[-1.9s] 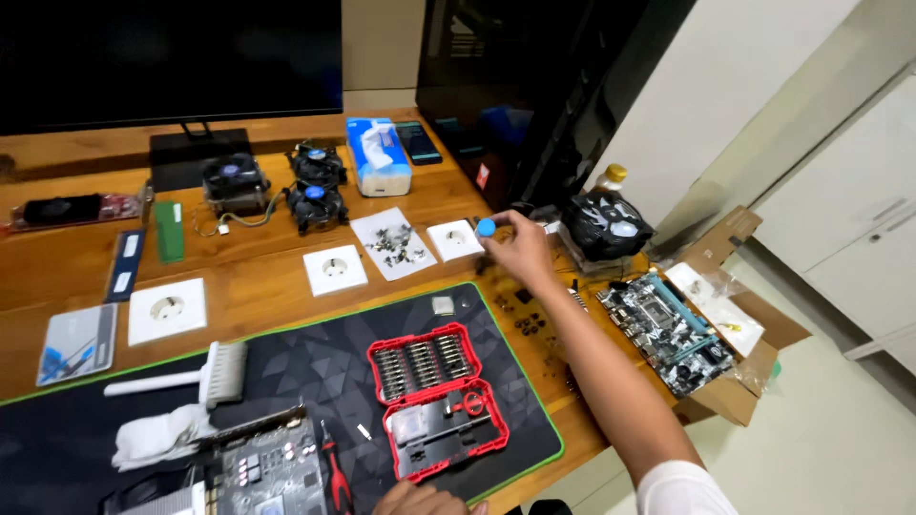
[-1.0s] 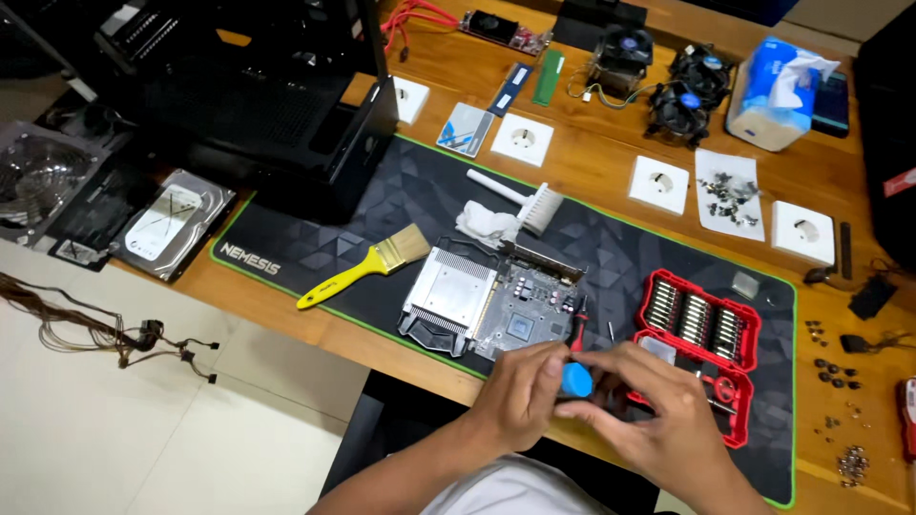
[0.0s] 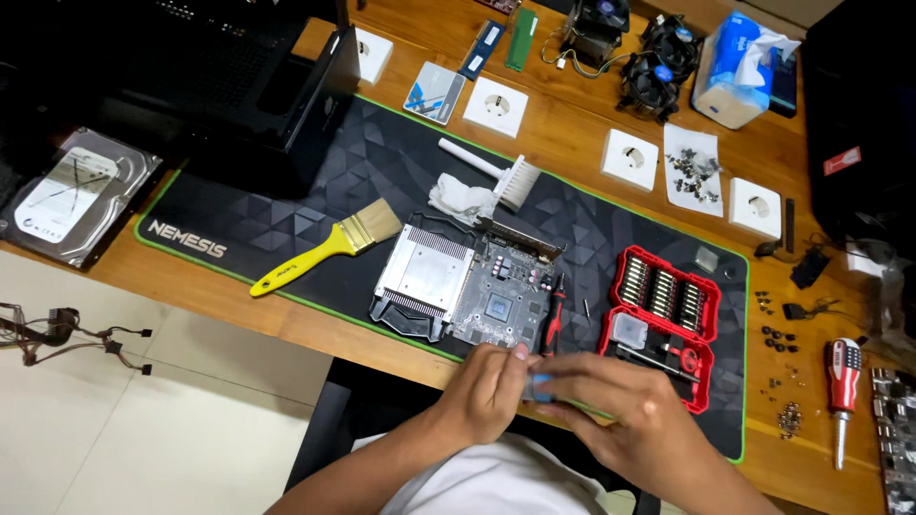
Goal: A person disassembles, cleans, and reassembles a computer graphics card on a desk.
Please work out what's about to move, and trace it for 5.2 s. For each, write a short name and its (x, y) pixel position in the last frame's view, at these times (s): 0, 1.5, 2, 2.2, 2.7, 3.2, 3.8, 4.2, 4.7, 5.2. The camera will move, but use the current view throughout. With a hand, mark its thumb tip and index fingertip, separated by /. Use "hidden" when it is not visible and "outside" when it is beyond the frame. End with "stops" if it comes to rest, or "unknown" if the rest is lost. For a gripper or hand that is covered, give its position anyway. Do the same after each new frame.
small grey thermal paste jar: hidden (524, 394) (522, 396) (523, 390) (525, 365) (511, 374) (499, 363) (507, 345) (526, 367) (531, 374)
blue jar cap: (540, 388) (543, 387) (541, 396) (541, 399) (565, 376) (585, 357) (590, 290) (602, 298) stops
left hand: (525, 349)/(538, 378) (534, 354)/(514, 410) (535, 355)/(507, 410) (538, 352)/(517, 410) (536, 365)/(537, 381) (508, 338)/(498, 408) (494, 327)/(497, 400) (494, 322)/(510, 370) (515, 360)/(529, 372) (524, 372)/(535, 379)
right hand: (534, 421)/(534, 384) (569, 422)/(538, 406) (561, 430)/(537, 413) (556, 432)/(534, 412) (569, 404)/(542, 382) (582, 380)/(580, 363) (591, 307)/(594, 290) (579, 360)/(614, 299) (543, 408)/(579, 368) (543, 408)/(577, 375)

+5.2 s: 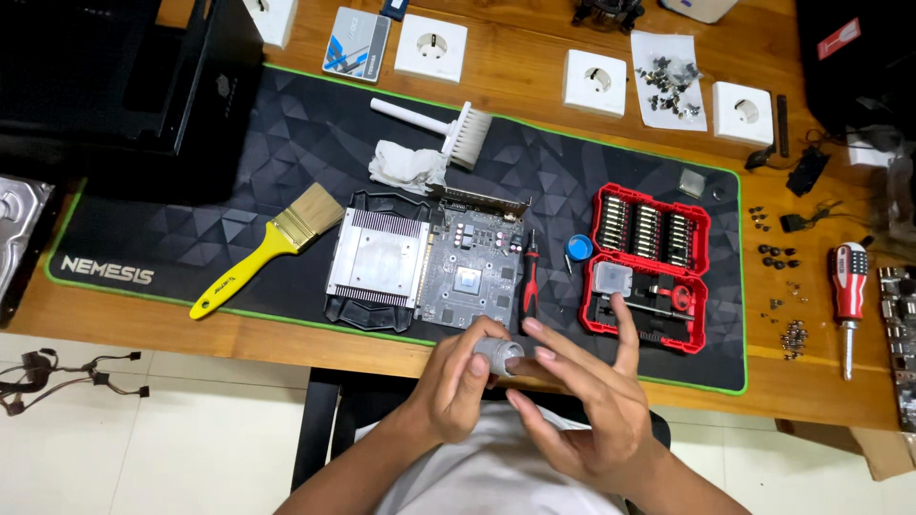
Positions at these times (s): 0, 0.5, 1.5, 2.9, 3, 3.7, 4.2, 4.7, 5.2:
small grey thermal paste jar: (497, 356) (493, 384) (491, 404) (493, 404) stops
left hand: (483, 362)/(505, 358) (467, 387)/(503, 370) (469, 412)/(504, 390) (473, 410)/(504, 388) (475, 410)/(505, 387) (474, 409)/(505, 389) (475, 410)/(504, 391) (475, 410)/(506, 390) (482, 406)/(509, 387)
right hand: (511, 394)/(536, 360) (552, 327)/(583, 251) (492, 304)/(464, 249) (498, 303)/(465, 256) (496, 304)/(464, 257) (496, 304)/(467, 263) (496, 302)/(466, 264) (498, 308)/(474, 268) (518, 298)/(487, 259)

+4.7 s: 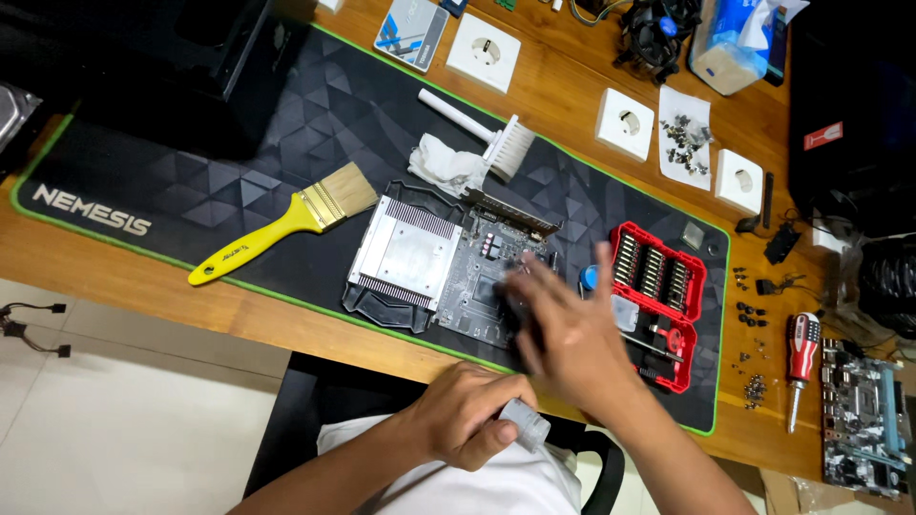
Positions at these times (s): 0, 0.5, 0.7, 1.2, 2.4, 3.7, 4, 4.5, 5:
small grey thermal paste jar: (524, 423) (526, 420) (528, 420) (528, 422) (530, 422) (544, 359) (549, 346) (573, 351) (562, 355)
blue jar cap: (590, 278) (590, 278) (590, 278) (590, 278) (590, 278) (602, 273) (577, 336) (569, 346) (586, 353)
left hand: (515, 430)/(528, 411) (521, 428)/(530, 409) (524, 426)/(529, 409) (524, 428)/(530, 408) (523, 426)/(529, 409) (535, 345)/(535, 388) (557, 330)/(562, 396) (552, 346)/(555, 393) (559, 332)/(573, 391)
right hand: (527, 327)/(515, 284) (551, 321)/(535, 279) (540, 324)/(513, 289) (540, 322)/(514, 288) (546, 321)/(511, 297) (602, 295)/(608, 249) (600, 363)/(638, 308) (583, 369)/(618, 329) (604, 375)/(630, 345)

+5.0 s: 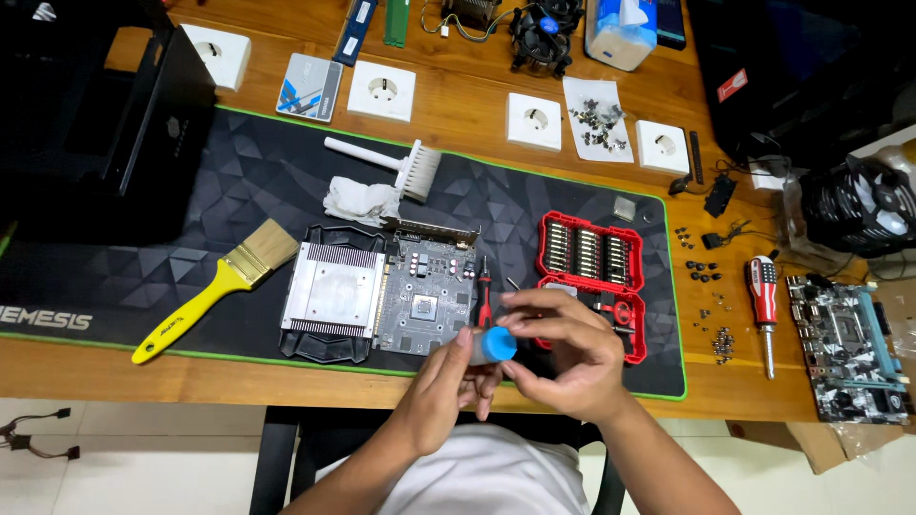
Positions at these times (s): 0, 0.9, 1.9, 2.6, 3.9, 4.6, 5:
blue jar cap: (498, 343) (490, 352) (494, 352) (495, 354) (492, 361) (499, 354) (497, 363)
left hand: (465, 329)/(499, 382) (465, 335)/(473, 374) (466, 339)/(478, 372) (472, 336)/(480, 377) (474, 347)/(479, 371) stops
right hand: (505, 360)/(517, 326) (496, 374)/(503, 292) (505, 366)/(543, 270) (503, 369)/(552, 273) (504, 367)/(535, 273) (501, 389)/(543, 274) (499, 375)/(536, 283)

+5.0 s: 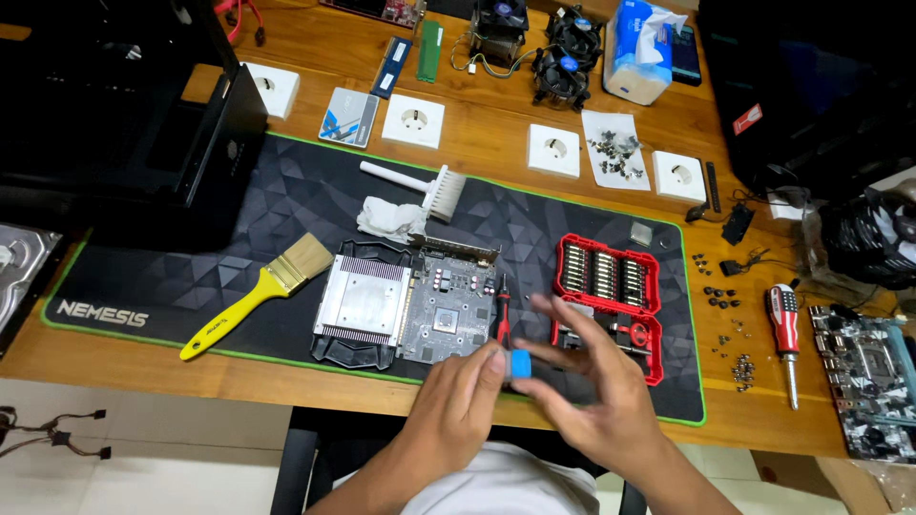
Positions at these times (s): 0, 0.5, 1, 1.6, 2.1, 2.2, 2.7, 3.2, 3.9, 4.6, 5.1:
small grey thermal paste jar: (505, 365) (508, 362) (546, 340) (653, 203) stops
blue jar cap: (520, 363) (523, 360) (570, 338) (665, 195) (658, 191) stops
crumpled white tissue: (391, 219) (391, 219) (391, 219) (400, 214) (395, 214) (398, 196) (461, 212) (482, 222) (475, 239) (489, 225) (478, 228)
left hand: (502, 362)/(504, 387) (504, 361)/(509, 381) (538, 343)/(529, 356) (383, 206)/(376, 180) (383, 211)/(376, 205) (389, 196)/(383, 194) (444, 197)/(453, 193) (457, 214)/(478, 199) (459, 218)/(466, 217) (469, 235)/(477, 211) (465, 227)/(463, 219)
right hand: (519, 385)/(555, 298) (519, 382)/(552, 300) (567, 359)/(623, 267) (651, 199)/(684, 149) (630, 199)/(672, 135) (596, 217)/(633, 145) (463, 283)/(481, 215) (455, 286)/(491, 207) (489, 327)/(502, 230) (463, 316)/(509, 214) (472, 338)/(498, 217)

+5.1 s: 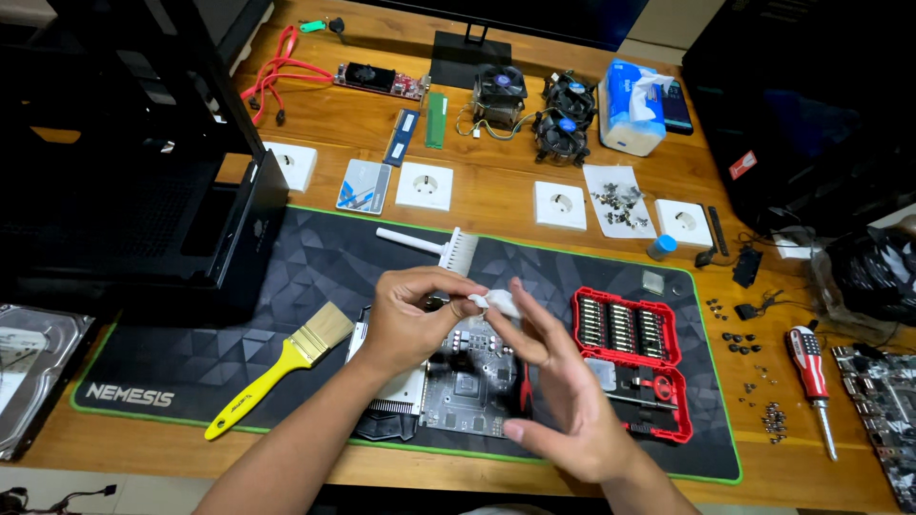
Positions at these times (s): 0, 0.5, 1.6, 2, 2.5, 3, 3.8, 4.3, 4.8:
crumpled white tissue: (497, 302) (433, 242) (388, 278) (388, 278) (388, 278) hidden hidden (389, 271) (399, 274)
left hand: (484, 301)/(482, 295) (426, 242)/(420, 227) (362, 223)/(327, 168) (347, 219)/(298, 169) (372, 233)/(330, 181) (439, 295)/(448, 284) (417, 268)/(435, 250) (387, 291)/(410, 267) (415, 321)/(441, 297)
right hand: (501, 422)/(519, 297) (552, 394)/(580, 349) (542, 378)/(542, 355) (539, 384)/(541, 359) (560, 374)/(561, 353) (585, 335)/(557, 321) (552, 342)/(536, 340) (576, 386)/(576, 387) (624, 417)/(644, 428)

